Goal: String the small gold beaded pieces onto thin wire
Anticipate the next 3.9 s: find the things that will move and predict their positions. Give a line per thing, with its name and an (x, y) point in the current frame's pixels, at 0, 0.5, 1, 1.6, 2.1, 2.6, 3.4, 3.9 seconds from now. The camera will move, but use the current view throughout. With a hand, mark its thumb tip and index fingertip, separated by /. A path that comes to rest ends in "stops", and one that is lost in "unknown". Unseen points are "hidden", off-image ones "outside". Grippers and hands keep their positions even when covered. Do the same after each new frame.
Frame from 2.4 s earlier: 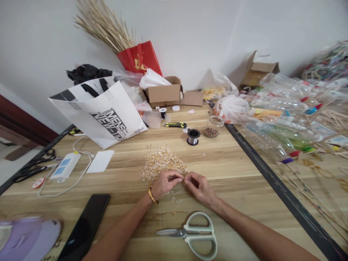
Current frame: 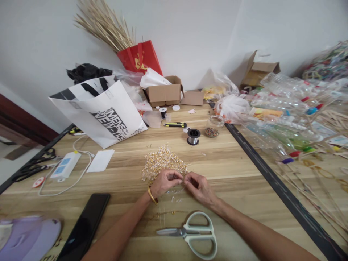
left hand: (184, 182)/(183, 181) (184, 184)/(183, 182) (184, 184)/(182, 183) (184, 182)/(182, 183) (184, 182)/(182, 184) (182, 178)/(179, 179) (178, 173)/(179, 175) (183, 178)/(182, 180)
right hand: (185, 182)/(186, 186) (185, 182)/(185, 186) (185, 182)/(185, 186) (181, 185)/(183, 183) (183, 183)/(184, 183) (184, 185)/(186, 185) (188, 178)/(186, 176) (184, 182)/(184, 182)

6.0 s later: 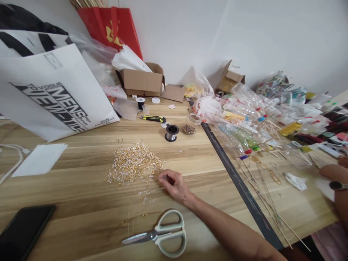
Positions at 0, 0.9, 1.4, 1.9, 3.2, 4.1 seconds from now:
thin wire with gold beads: (158, 181) (160, 179) (151, 191) stops
right hand: (160, 180)/(160, 183) (162, 178)/(160, 180) (156, 196)/(151, 196) stops

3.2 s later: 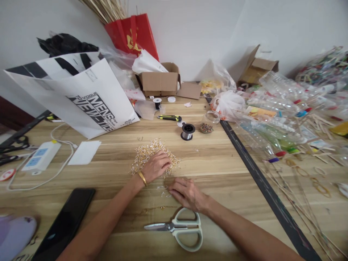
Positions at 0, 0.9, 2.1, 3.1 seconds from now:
right hand: (171, 192)/(169, 192) (172, 192)/(169, 192) (172, 192)/(168, 192) (175, 183)/(173, 185)

